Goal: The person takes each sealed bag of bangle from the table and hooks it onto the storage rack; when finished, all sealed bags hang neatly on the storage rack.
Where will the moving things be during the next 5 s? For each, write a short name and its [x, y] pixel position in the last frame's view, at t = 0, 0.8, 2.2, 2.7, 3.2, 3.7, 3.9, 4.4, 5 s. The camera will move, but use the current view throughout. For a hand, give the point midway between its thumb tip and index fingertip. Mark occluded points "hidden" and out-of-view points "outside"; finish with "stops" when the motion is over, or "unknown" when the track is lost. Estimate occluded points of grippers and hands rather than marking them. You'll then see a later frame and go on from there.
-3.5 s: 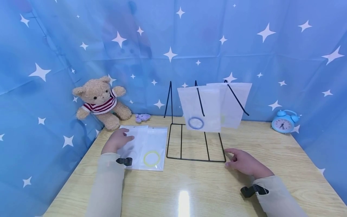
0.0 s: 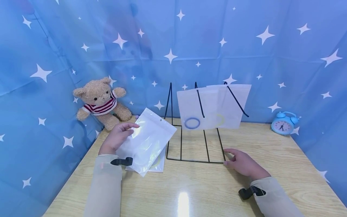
sealed bag with white bangle: [145, 142] [151, 138] [157, 131] [162, 130] [167, 131] [166, 132] [164, 131] [164, 124] [164, 121]
left hand: [139, 129] [139, 128] [146, 124] [150, 127] [156, 136] [157, 140] [156, 138] [155, 133] [157, 129]

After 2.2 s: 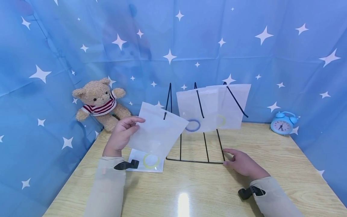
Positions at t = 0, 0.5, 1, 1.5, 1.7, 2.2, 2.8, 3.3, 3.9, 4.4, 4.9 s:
sealed bag with white bangle: [156, 131] [161, 131] [166, 132] [165, 133] [164, 131] [164, 124] [163, 122] [163, 122] [164, 114] [165, 109] [167, 106]
left hand: [145, 125] [149, 128] [156, 136] [156, 140] [156, 139] [155, 133] [156, 129] [157, 129] [158, 127] [158, 126] [153, 126]

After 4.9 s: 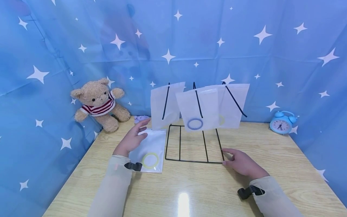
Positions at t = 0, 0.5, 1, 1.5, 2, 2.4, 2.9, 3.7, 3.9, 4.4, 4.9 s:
sealed bag with yellow bangle: [148, 151] [148, 151] [148, 151] [148, 150] [148, 150] [149, 150] [149, 150] [145, 138] [144, 134] [138, 123] [128, 116]
left hand: [152, 126] [147, 132] [142, 136] [140, 138] [140, 139] [140, 140] [143, 143] [141, 134] [140, 130] [131, 122] [123, 119]

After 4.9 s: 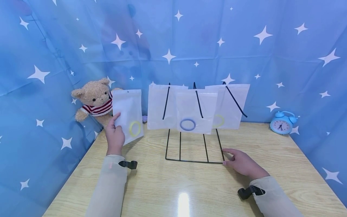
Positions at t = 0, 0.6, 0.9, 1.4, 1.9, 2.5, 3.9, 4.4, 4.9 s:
sealed bag with yellow bangle: [128, 116] [124, 115] [130, 117] [147, 123] [161, 130] [175, 139] [184, 134] [187, 130] [193, 129]
left hand: [123, 119] [118, 121] [123, 121] [137, 122] [150, 127] [164, 134] [170, 133] [172, 133] [176, 135]

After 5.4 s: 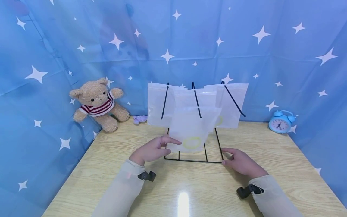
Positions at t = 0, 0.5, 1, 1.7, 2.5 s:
sealed bag with yellow bangle: [193, 129] [190, 129] [185, 118] [183, 114] [190, 112]
left hand: [179, 147] [177, 142] [175, 135] [175, 132] unknown

